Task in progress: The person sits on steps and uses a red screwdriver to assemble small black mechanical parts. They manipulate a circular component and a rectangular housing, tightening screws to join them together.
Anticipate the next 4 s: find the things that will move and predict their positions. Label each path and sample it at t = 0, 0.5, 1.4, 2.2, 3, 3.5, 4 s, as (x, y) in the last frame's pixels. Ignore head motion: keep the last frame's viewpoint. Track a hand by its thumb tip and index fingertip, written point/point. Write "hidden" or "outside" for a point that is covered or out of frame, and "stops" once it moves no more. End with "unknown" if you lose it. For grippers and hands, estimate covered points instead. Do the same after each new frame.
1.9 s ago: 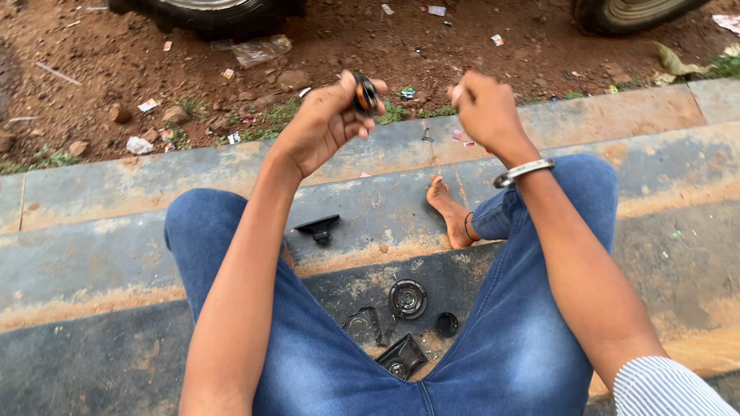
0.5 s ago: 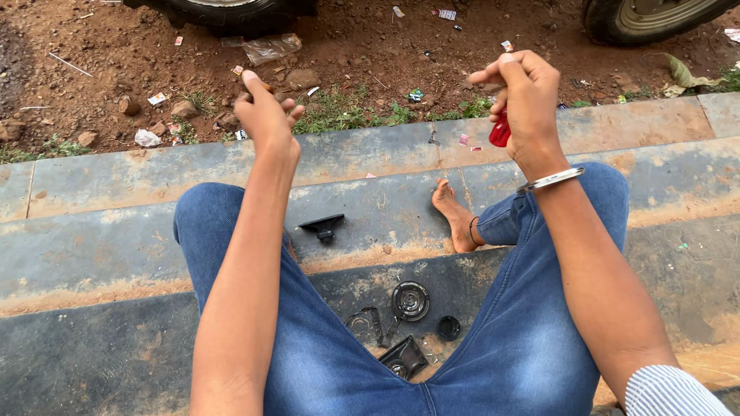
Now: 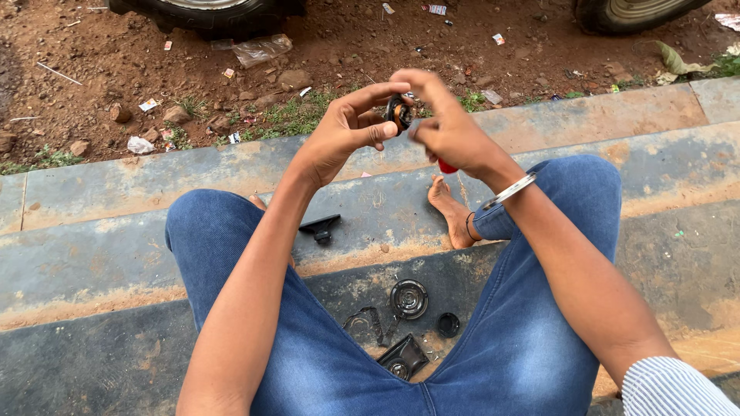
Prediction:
small black spool with copper wire: (398, 113) (374, 93) (380, 104) (390, 120) (330, 90) (301, 145) (273, 129)
red-handled screwdriver: (446, 163) (464, 161) (443, 158) (469, 127) (538, 110) (594, 113) (595, 126)
left hand: (394, 134)/(400, 90) (383, 114)/(377, 74) (391, 119)/(379, 88) (390, 142)/(398, 108) (338, 108)/(330, 75) (296, 160)/(309, 128) (278, 148)/(281, 116)
right hand: (409, 131)/(403, 80) (420, 124)/(418, 145) (426, 97)/(427, 116) (482, 54)/(471, 76) (583, 40)/(561, 52) (643, 69)/(633, 64) (632, 84)/(621, 78)

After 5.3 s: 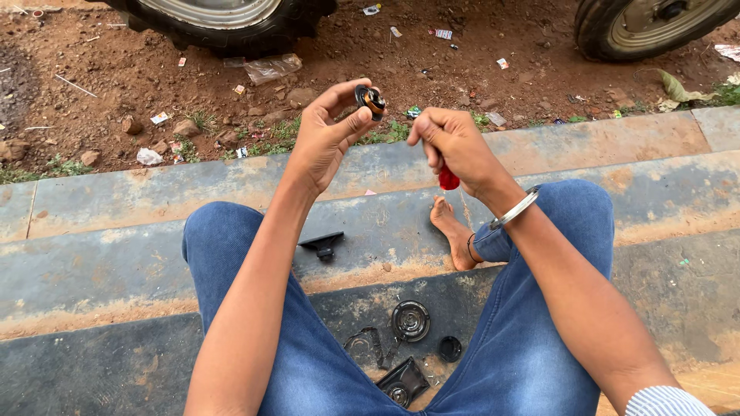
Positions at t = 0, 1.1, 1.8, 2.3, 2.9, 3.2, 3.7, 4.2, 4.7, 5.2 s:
small black spool with copper wire: (370, 102) (397, 171) (370, 114) (367, 134) (363, 156) (341, 125) (352, 124) (367, 123) (374, 145) (358, 123)
red-handled screwdriver: (447, 174) (456, 181) (450, 171) (445, 161) (432, 163) (449, 176) (436, 191) (423, 205) (433, 177) (478, 154)
left hand: (370, 112)/(368, 83) (394, 175)/(403, 162) (362, 95)/(371, 107) (361, 113)/(352, 114) (363, 142)/(362, 147) (337, 115)/(331, 118) (320, 111)/(310, 87) (364, 133)/(363, 100) (377, 162)/(379, 129) (361, 144)/(362, 108)
right hand: (420, 118)/(415, 144) (429, 123)/(423, 133) (425, 132)/(416, 128) (461, 73)/(410, 116) (433, 94)/(405, 111) (427, 113)/(405, 126) (471, 90)/(467, 86) (382, 162)/(376, 144) (423, 115)/(411, 122) (489, 88)/(475, 95)

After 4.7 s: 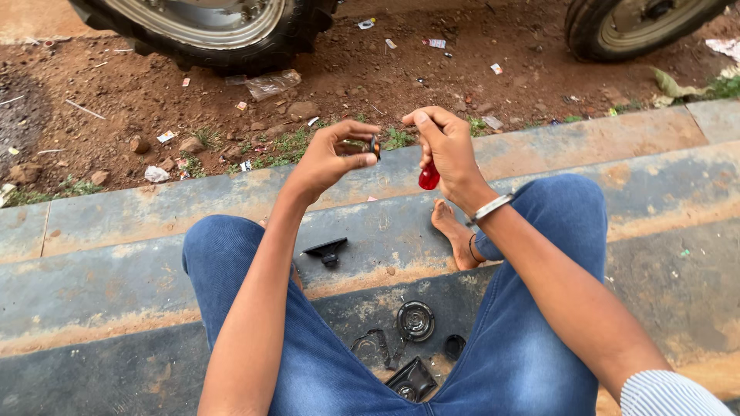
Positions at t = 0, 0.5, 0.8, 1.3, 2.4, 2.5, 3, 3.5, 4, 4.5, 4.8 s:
small black spool with copper wire: (373, 147) (358, 127) (340, 121) (315, 136) (368, 130) (366, 126) (353, 120) (339, 128) (320, 114) (312, 129) (310, 132)
red-handled screwdriver: (430, 174) (472, 152) (497, 142) (577, 152) (433, 168) (426, 173) hidden hidden hidden hidden hidden
left hand: (377, 162)/(378, 132) (362, 146)/(361, 113) (348, 140)/(344, 107) (317, 155)/(316, 121) (371, 148)/(370, 113) (370, 143)/(368, 109) (358, 139)/(354, 102) (348, 144)/(343, 114) (324, 127)/(316, 98) (321, 144)/(316, 119) (312, 148)/(309, 119)
right hand: (418, 117)/(408, 124) (479, 90)/(467, 97) (511, 76)/(498, 86) (614, 97)/(604, 97) (400, 113)/(395, 134) (394, 125)/(393, 147) (459, 121)/(442, 131) (465, 113)/(453, 121) (497, 100)/(477, 110) (547, 92)/(527, 103) (617, 101)/(594, 95)

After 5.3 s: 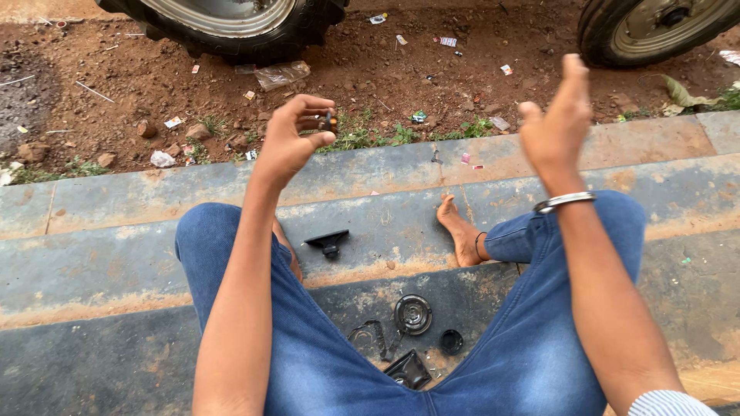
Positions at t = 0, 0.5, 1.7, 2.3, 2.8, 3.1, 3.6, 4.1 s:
small black spool with copper wire: (328, 121) (370, 113) (306, 133) (420, 199) (364, 221) (335, 232) (382, 224) (415, 212)
red-handled screwdriver: hidden (424, 193) (498, 152) (518, 131) (536, 113) (468, 184) (420, 222) (430, 188)
left hand: (336, 139)/(332, 107) (374, 130)/(370, 93) (298, 123)/(309, 121) (417, 163)/(417, 154) (379, 192)/(374, 204) (374, 139)/(376, 160) (375, 136)/(360, 128) (379, 179)/(352, 159)
right hand: (527, 107)/(563, 61) (389, 142)/(382, 162) (503, 76)/(491, 104) (423, 143)/(417, 147) (580, 46)/(561, 57) (429, 129)/(436, 118) (373, 179)/(369, 200) (409, 121)/(401, 142)

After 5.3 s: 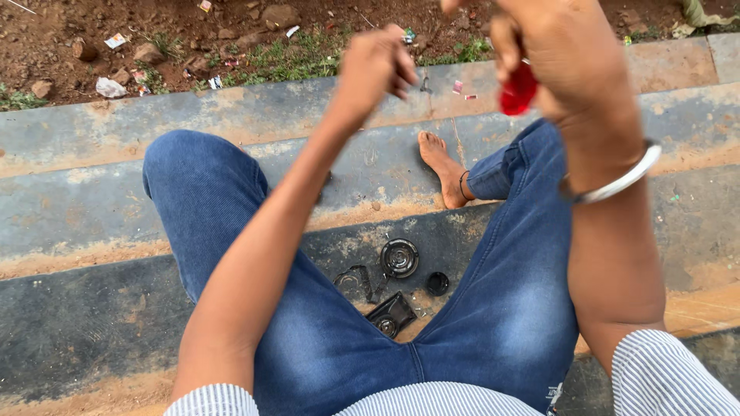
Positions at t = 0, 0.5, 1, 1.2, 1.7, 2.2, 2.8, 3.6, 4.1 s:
small black spool with copper wire: hidden hidden (356, 140) (391, 161) (496, 135) (315, 130) (287, 85) (339, 155) hidden
red-handled screwdriver: (518, 86) (568, 88) (504, 83) (487, 82) (558, 66) (635, 52) (690, 47) (604, 131) hidden
left hand: (394, 26)/(409, 64) (430, 3)/(419, 13) outside (324, 169)/(311, 61) (396, 71)/outside (399, 31)/(395, 46) (271, 0)/(289, 29) outside/(300, 24) outside
right hand: outside/(453, 1) outside/(539, 3) (427, 67)/(424, 71) (472, 24)/(456, 33) outside outside/(670, 6) outside (530, 111)/(555, 53) (491, 74)/(498, 61)

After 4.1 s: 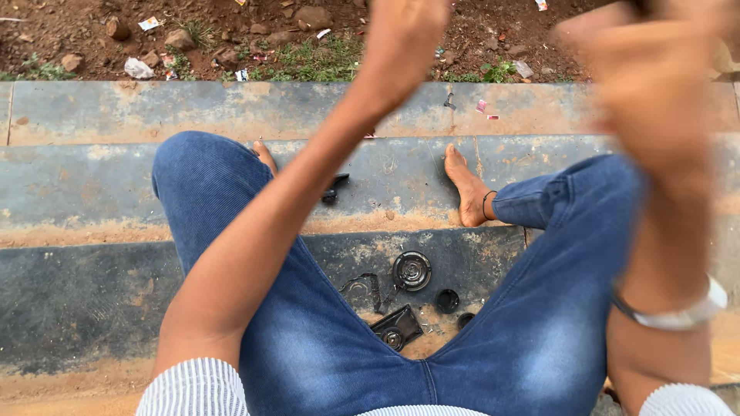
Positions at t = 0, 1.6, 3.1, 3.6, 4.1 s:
red-handled screwdriver: hidden (614, 131) (523, 118) (474, 195) (508, 143)
left hand: outside/(436, 6) (385, 30)/(388, 45) (320, 8)/(325, 28) unknown
right hand: (527, 98)/(534, 85) (553, 111)/(549, 90) (519, 43)/(524, 54) (418, 179)/(396, 163) (489, 69)/(487, 101)

